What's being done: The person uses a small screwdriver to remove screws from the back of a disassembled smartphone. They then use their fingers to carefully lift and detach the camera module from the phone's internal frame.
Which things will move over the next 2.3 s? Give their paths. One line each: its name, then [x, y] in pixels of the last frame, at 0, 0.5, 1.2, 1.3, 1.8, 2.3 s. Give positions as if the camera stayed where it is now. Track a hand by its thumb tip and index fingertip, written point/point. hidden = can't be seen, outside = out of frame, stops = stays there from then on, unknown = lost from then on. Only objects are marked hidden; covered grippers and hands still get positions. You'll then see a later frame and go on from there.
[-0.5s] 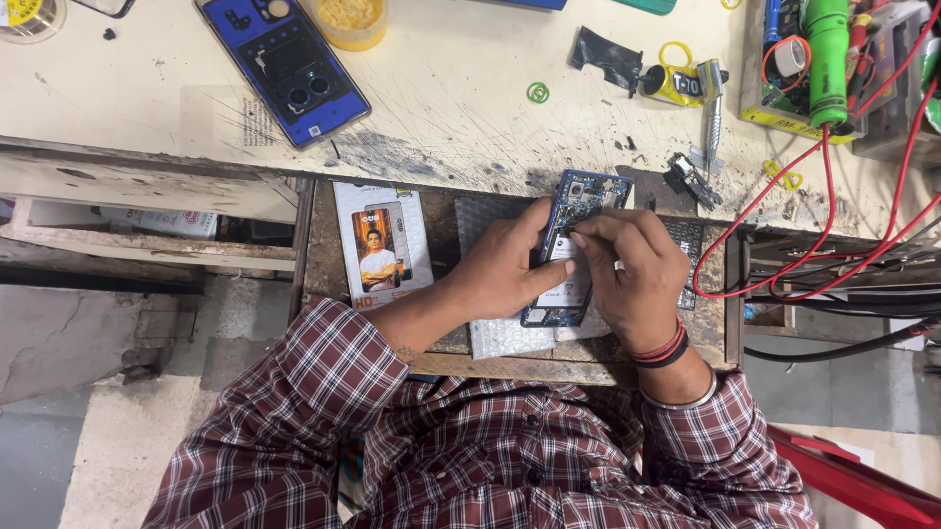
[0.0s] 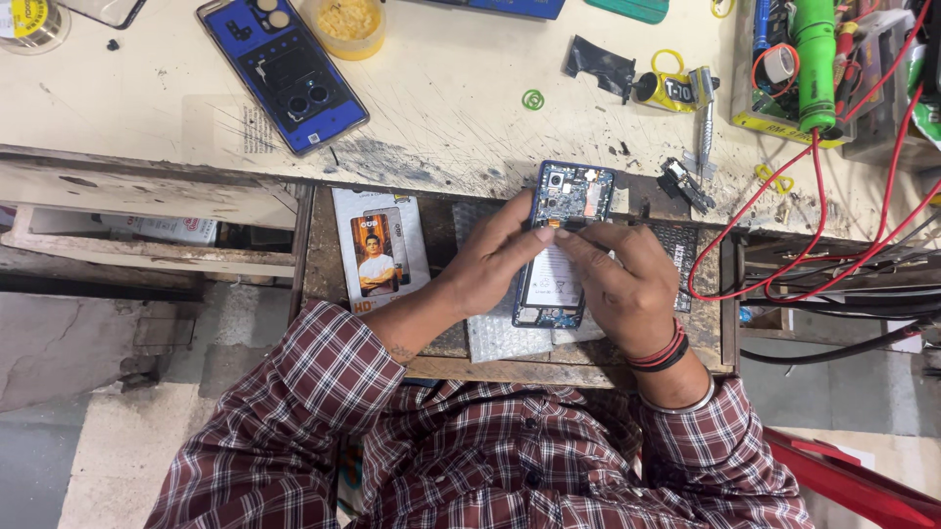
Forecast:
opened blue smartphone with exposed circuit board: [563, 245] [555, 234] [548, 222] [547, 222] [551, 227] [551, 229]
left hand: [552, 232]/[571, 205] [545, 215]/[554, 204] [536, 215]/[534, 183] stops
right hand: [575, 255]/[563, 235] [629, 218]/[631, 212] [612, 248]/[592, 194] [616, 260]/[591, 195] [648, 245]/[595, 197] [609, 256]/[595, 205]

